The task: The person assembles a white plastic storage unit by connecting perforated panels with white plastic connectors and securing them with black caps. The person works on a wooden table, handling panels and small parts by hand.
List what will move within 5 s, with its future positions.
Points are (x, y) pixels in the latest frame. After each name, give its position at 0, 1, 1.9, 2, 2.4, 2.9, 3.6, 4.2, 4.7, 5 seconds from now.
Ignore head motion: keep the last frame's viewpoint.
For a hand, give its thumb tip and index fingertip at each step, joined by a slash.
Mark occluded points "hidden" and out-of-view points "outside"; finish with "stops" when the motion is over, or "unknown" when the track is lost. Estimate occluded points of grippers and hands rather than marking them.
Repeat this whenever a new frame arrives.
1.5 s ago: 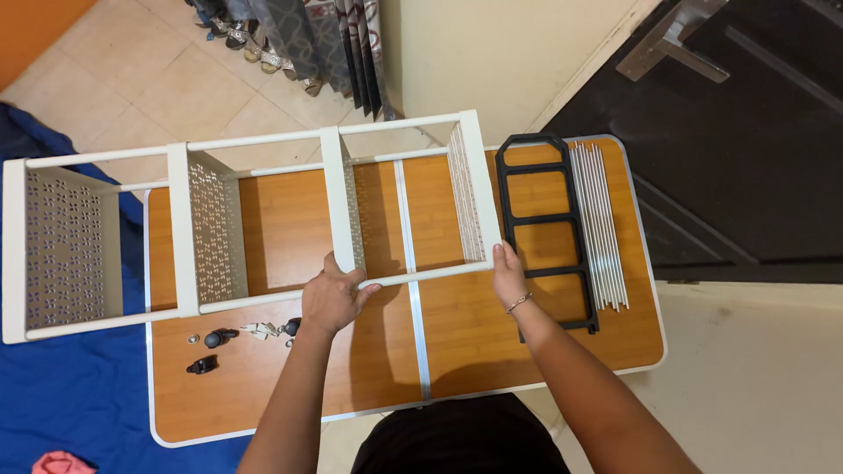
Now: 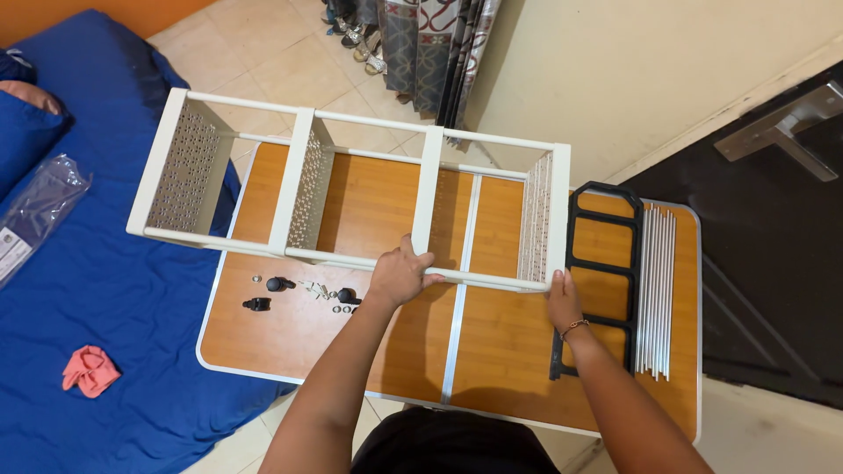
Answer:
white four-tier plastic rack: (362, 195) (376, 198) (371, 214) (376, 204) stops
small white plastic hook: hidden hidden hidden hidden hidden hidden hidden (329, 290) (359, 254) (398, 251)
left hand: (443, 279)/(423, 265) (378, 336)/(359, 307) (353, 404)/(327, 380) (346, 405)/(319, 382) (293, 356)/(268, 344) (267, 304)/(262, 287) (328, 305)/(333, 299) (324, 297)/(321, 288) (351, 268)/(352, 253) (392, 263)/(391, 249)
right hand: (557, 271)/(545, 276) (565, 284)/(563, 276) (537, 306)/(546, 284) (532, 321)/(547, 298) (518, 327)/(541, 298) (484, 312)/(506, 286) (467, 316)/(486, 276) (457, 317)/(476, 274) (466, 322)/(484, 278) (446, 292)/(459, 263)

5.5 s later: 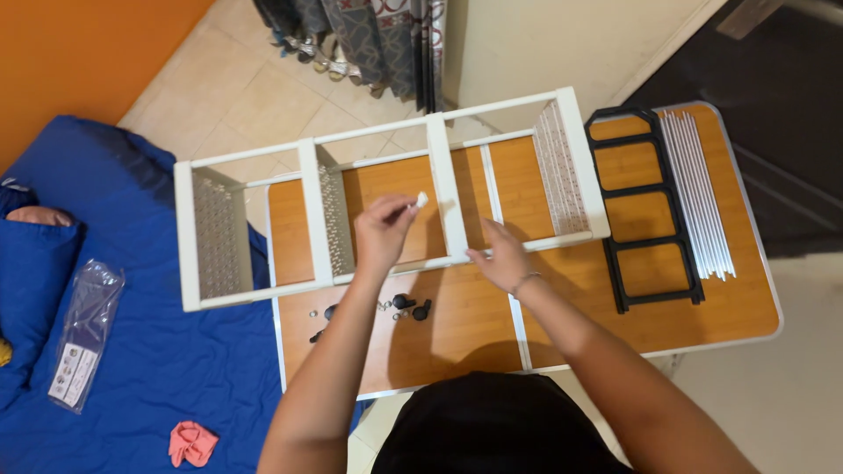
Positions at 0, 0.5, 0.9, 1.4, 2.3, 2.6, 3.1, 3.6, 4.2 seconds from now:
small white plastic hook: (420, 200) (456, 163) (465, 166) (459, 171) (454, 170) stops
left hand: (415, 208)/(416, 201) (453, 163)/(459, 156) (455, 167)/(467, 160) (449, 175)/(462, 168) (446, 173)/(453, 152) (396, 246)/(388, 228) (372, 322)/(368, 307) (373, 320)/(367, 306) (372, 314)/(366, 303)
right hand: (467, 250)/(483, 217) (451, 245)/(467, 202) (454, 234)/(470, 194) (453, 230)/(473, 190) (449, 230)/(468, 188) (446, 245)/(471, 200) (472, 277)/(478, 243) stops

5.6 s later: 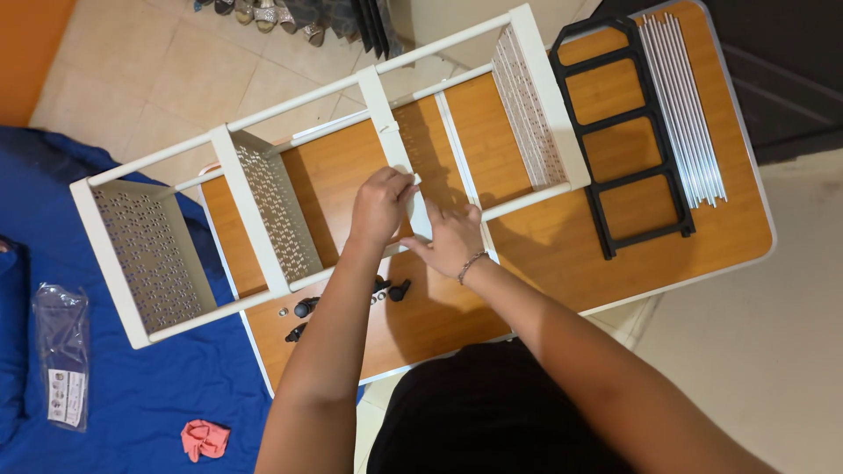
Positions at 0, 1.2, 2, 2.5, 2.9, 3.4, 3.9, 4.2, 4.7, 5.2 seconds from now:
left hand: (415, 187)/(411, 178) (411, 187)/(427, 176) (414, 184)/(427, 173) (401, 189)/(418, 179) (406, 186)/(417, 179) (412, 185)/(419, 175) (322, 283)/(313, 271) (334, 319)/(327, 309) (336, 302)/(334, 296) (338, 304)/(341, 302)
right hand: (405, 243)/(432, 202) (413, 227)/(437, 224) (414, 224)/(436, 215) (414, 223)/(437, 210) (414, 225)/(437, 215) (414, 225)/(437, 216) (417, 229)/(445, 229) (414, 229)/(440, 224) (418, 230)/(440, 232) (416, 227)/(436, 225)

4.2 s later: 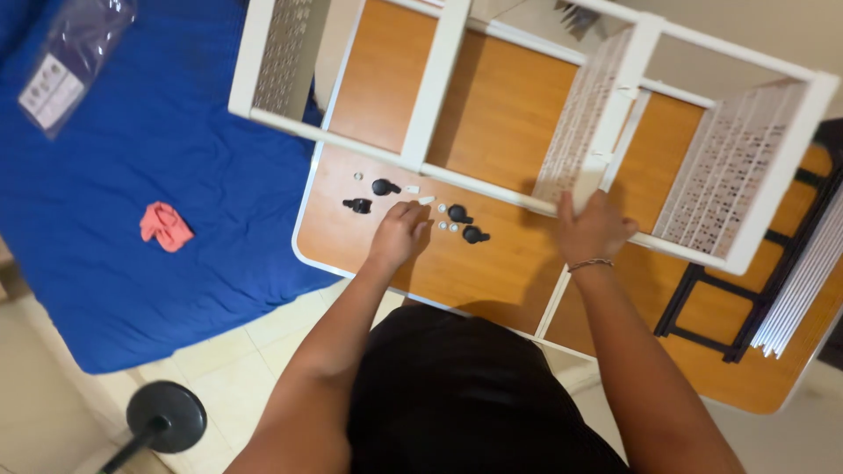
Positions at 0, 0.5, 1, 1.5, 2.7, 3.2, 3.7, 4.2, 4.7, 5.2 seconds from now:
small white plastic hook: (425, 200) (423, 200) (423, 199) (424, 204) (397, 170) (395, 151) (402, 166) (404, 152) (394, 127) (388, 116)
left hand: (423, 224)/(423, 210) (423, 207)/(424, 200) (423, 210)/(426, 209) (425, 216)/(428, 213) (404, 177)/(405, 163) (400, 157)/(392, 130) (407, 166)/(379, 141) (405, 165)/(394, 136) (393, 139)/(394, 112) (393, 132)/(390, 106)
right hand: (565, 194)/(587, 206) (568, 197)/(585, 214) (570, 194)/(588, 205) (566, 197)/(585, 209) (562, 203)/(597, 192) (560, 203)/(584, 202) (551, 196)/(581, 194) (564, 202)/(591, 200) (568, 209)/(591, 214) (559, 204)/(581, 209)

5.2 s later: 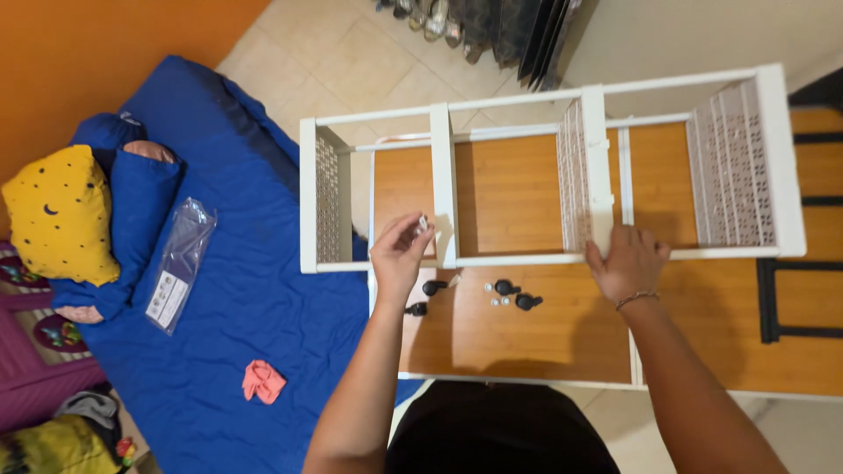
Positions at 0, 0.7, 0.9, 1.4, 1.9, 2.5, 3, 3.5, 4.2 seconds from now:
small white plastic hook: (424, 224) (458, 167) (470, 143) (469, 142) (466, 145) (459, 149) stops
left hand: (431, 234)/(423, 216) (447, 175)/(458, 161) (464, 151)/(474, 140) (454, 149)/(467, 143) (454, 151)/(459, 150) (443, 158)/(456, 152) (449, 157)/(456, 151) (448, 153)/(456, 148) (453, 149)/(458, 145)
right hand: (591, 245)/(613, 243) (497, 246)/(521, 213) (445, 238)/(484, 202) (448, 230)/(472, 196) stops

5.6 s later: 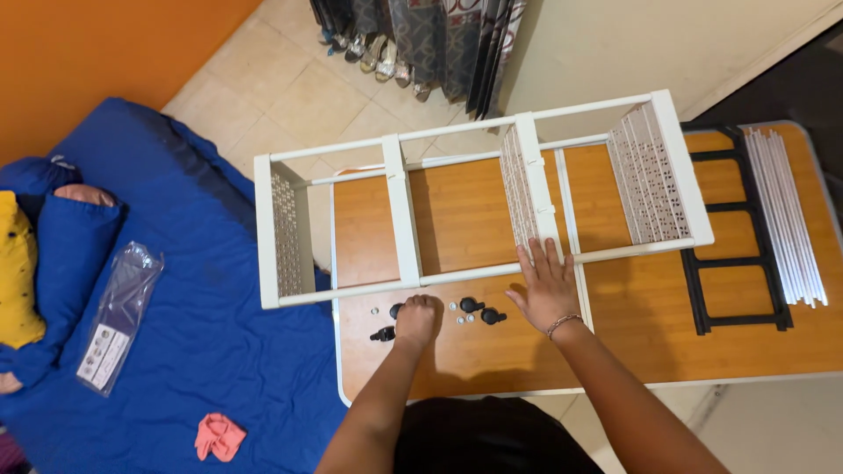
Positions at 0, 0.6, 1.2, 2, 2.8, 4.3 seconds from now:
small white plastic hook: (424, 299) (413, 225) (416, 225) (406, 216) (412, 225) (404, 226)
left hand: (429, 312)/(424, 301) (403, 237)/(415, 224) (409, 231)/(423, 228) (393, 226)/(408, 216) (398, 234)/(411, 226) (400, 232)/(403, 222)
right hand: (507, 290)/(521, 245) (510, 293)/(518, 246) (506, 277)/(519, 243) stops

